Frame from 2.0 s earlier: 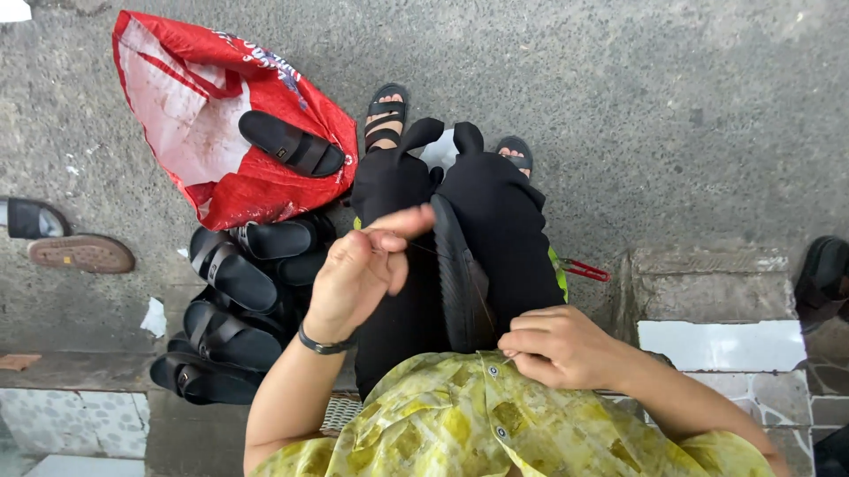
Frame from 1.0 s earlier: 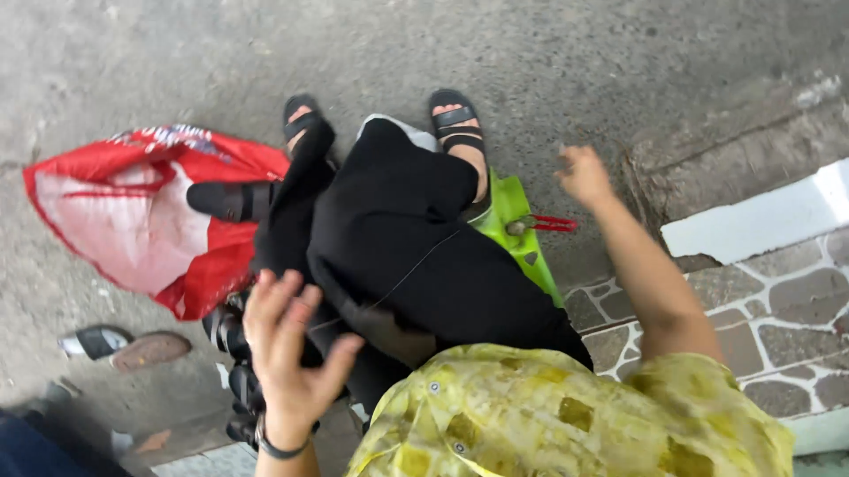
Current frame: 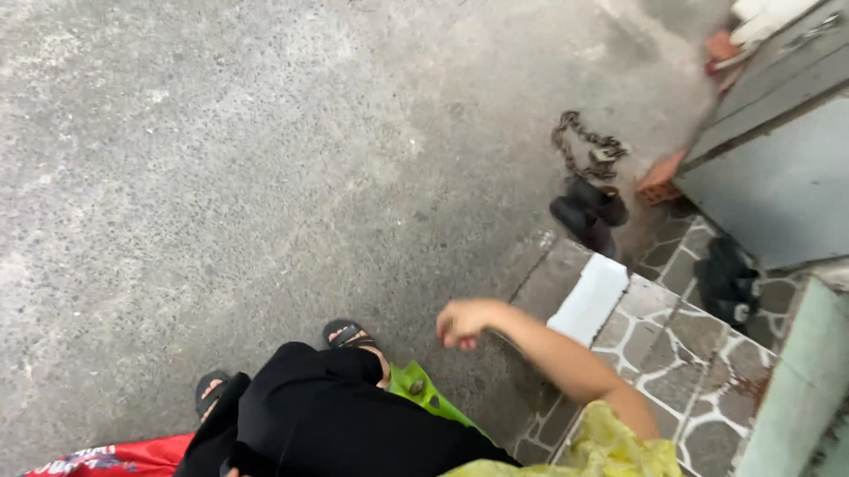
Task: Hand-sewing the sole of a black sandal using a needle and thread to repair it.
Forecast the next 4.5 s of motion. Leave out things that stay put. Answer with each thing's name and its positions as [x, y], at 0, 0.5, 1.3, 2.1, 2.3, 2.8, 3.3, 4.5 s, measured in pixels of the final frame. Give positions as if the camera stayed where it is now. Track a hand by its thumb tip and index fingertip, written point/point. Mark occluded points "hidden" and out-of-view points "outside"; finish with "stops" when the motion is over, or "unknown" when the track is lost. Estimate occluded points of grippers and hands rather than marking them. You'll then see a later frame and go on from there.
black slide sandal: outside [393, 476] [393, 476] [393, 476] [393, 476] [377, 471] outside outside
red thread snips: [420, 381] [381, 429] [364, 454] outside outside [337, 401] [445, 356] [454, 343]
wooden-handled sewing awl: hidden hidden hidden [353, 458] [353, 452] [364, 386] hidden hidden
left hand: [260, 392]/[242, 394] [348, 459]/[345, 458] outside outside outside outside outside outside
right hand: [448, 348]/[442, 343] [396, 422]/[377, 419] [365, 466]/[349, 455] outside outside/[332, 476] [353, 396]/[320, 400] [452, 363]/[447, 349] [463, 349]/[459, 345]

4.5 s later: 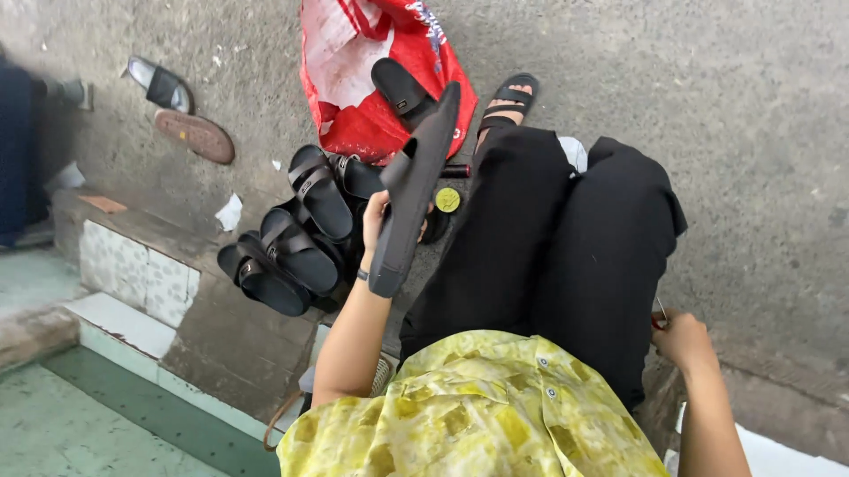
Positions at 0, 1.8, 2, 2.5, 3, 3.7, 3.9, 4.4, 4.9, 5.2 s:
black slide sandal: [414, 186] [366, 115] [393, 108] stops
black slide sandal: [402, 93] [424, 138] [423, 135] [392, 105] [572, 211] [548, 202] [555, 207] [556, 197] stops
red thread snips: [658, 319] hidden hidden hidden hidden hidden [644, 281] stops
wooden-handled sewing awl: hidden hidden hidden hidden [620, 330] [580, 301] [570, 294] [574, 290] [578, 285] [583, 289]
red plastic bag: [378, 77] [381, 115] [390, 111] stops
left hand: [385, 192]/[424, 189] [432, 156]/[427, 141] [425, 154]/[420, 150] [397, 150]/[380, 153] [491, 241]/[481, 202] [522, 287]/[511, 222] [532, 293]/[526, 226] [536, 285]/[533, 214] [535, 287]/[535, 218] [539, 293]/[539, 221]
right hand: [657, 332]/[656, 324] [758, 408]/[763, 413] [729, 390]/[727, 391] [718, 307]/[730, 287] [605, 279]/[618, 258] [592, 263]/[598, 228] [571, 245]/[569, 221] [573, 291]/[566, 258] [568, 290]/[543, 258] [587, 291]/[548, 260]

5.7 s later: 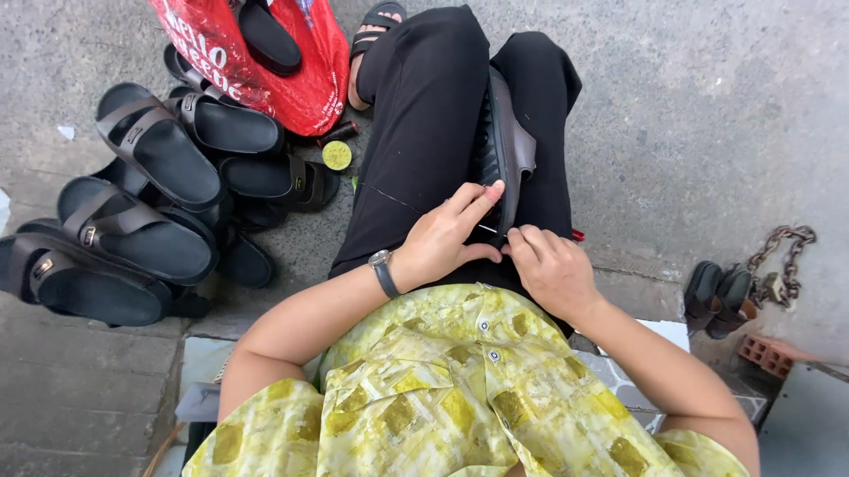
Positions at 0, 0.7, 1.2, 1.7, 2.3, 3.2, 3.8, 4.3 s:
wooden-handled sewing awl: [511, 240] [519, 270] [529, 262] [516, 253] [530, 249] [551, 242] [542, 234] [514, 237]
black sewing thread: [391, 197] [406, 224] [399, 240] [452, 239] [590, 224] [409, 245] [499, 216] [499, 216]
left hand: [500, 266]/[499, 185] [497, 290]/[513, 231] [507, 342]/[522, 344] [456, 258]/[461, 223] [428, 251]/[432, 238] [397, 251]/[404, 188] [481, 241]/[484, 194] [484, 244]/[482, 202]
right hand: [512, 249]/[509, 228] [501, 281]/[497, 256] [541, 248]/[535, 252] [513, 260]/[511, 238] [838, 225]/outside [543, 256]/[517, 230] [529, 243]/[494, 219] [508, 247]/[492, 224]

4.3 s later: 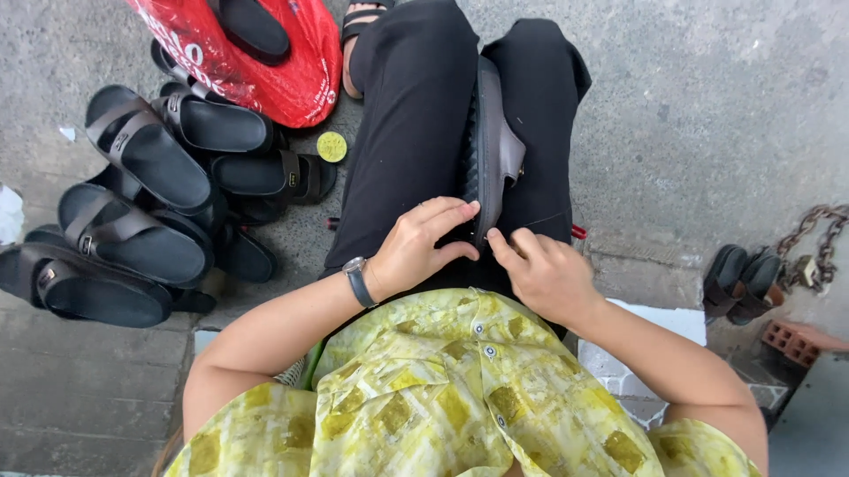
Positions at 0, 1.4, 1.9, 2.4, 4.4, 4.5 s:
black slide sandal: [491, 152] [478, 164] stops
wooden-handled sewing awl: [511, 246] [512, 273] stops
black thread spool with red core: [334, 223] [325, 229] [226, 269] [316, 269] [99, 251] [152, 237]
black sewing thread: [513, 209] [513, 209] hidden hidden [440, 118] [444, 117]
left hand: [482, 253]/[477, 210] [322, 199]/[329, 211] [186, 239]/[233, 257] [320, 236]/[298, 142] [102, 272]/[70, 261] [140, 265]/[120, 246]
right hand: [509, 254]/[490, 231] [582, 208]/[582, 180] [377, 217]/[347, 170] [341, 244]/[338, 272] outside outside

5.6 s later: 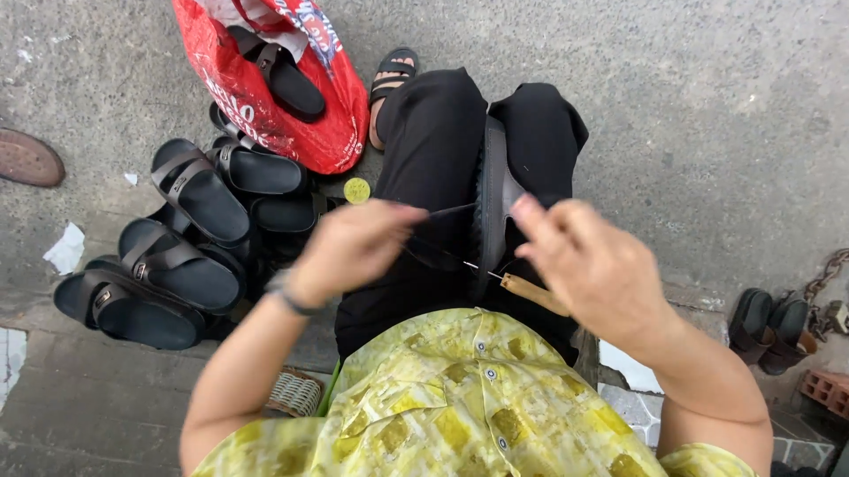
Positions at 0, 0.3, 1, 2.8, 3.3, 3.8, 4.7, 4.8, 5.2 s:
wooden-handled sewing awl: [528, 290] [489, 270] [486, 260] hidden hidden [580, 332] [526, 285] [527, 288] [530, 272]
black sewing thread: [451, 209] [415, 238] [462, 257] [497, 263] [473, 261] [508, 282] [482, 273] [477, 274] [429, 231]
left hand: [390, 229]/[409, 211] [196, 221]/[172, 178] [449, 263]/[461, 262] [467, 264]/[442, 262] [462, 251]/[455, 265] [473, 251]/[467, 252] [449, 225]/[463, 250] [459, 198]/[472, 227] [393, 142]/[395, 114]
right hand: [529, 250]/[520, 210] [486, 277]/[491, 256] [483, 263]/[485, 241] [722, 246]/[719, 253] [495, 272]/[487, 259] [560, 341]/[559, 347] [510, 285]/[500, 277] [507, 286]/[498, 277] [519, 278]/[497, 256]

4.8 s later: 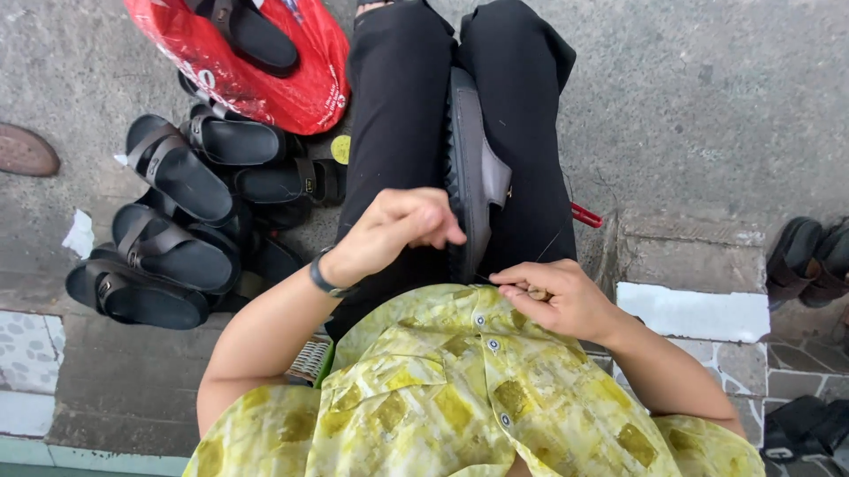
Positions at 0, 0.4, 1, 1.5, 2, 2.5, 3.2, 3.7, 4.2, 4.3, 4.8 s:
black slide sandal: [474, 170] [474, 170] [472, 164] [473, 170] [471, 165] [471, 165] [429, 170] [456, 251] stops
wooden-handled sewing awl: [531, 290] [535, 269] [524, 254] [497, 258] [501, 257] [490, 258] [499, 289] [504, 306] [491, 335] [482, 333] outside
black sewing thread: [478, 274] [423, 229] [383, 196] [383, 196] [474, 249] [472, 251] [488, 255] hidden hidden hidden hidden
left hand: [437, 210]/[459, 237] [358, 150]/[351, 122] [468, 269]/[456, 223] [475, 272]/[447, 238] [469, 254]/[466, 238] [473, 264]/[459, 236] [470, 273]/[469, 241] [467, 333]/[465, 336] [442, 311]/[441, 312] [444, 320]/[440, 315] [431, 309]/[414, 263]
right hand: [507, 292]/[495, 283] [523, 278]/[495, 257] [517, 261]/[480, 244] [494, 268]/[494, 250] [507, 270]/[499, 251] [501, 258]/[484, 241] [546, 273]/[507, 252] [482, 311]/[477, 289] [464, 336]/[461, 322] [456, 339]/[446, 322] outside

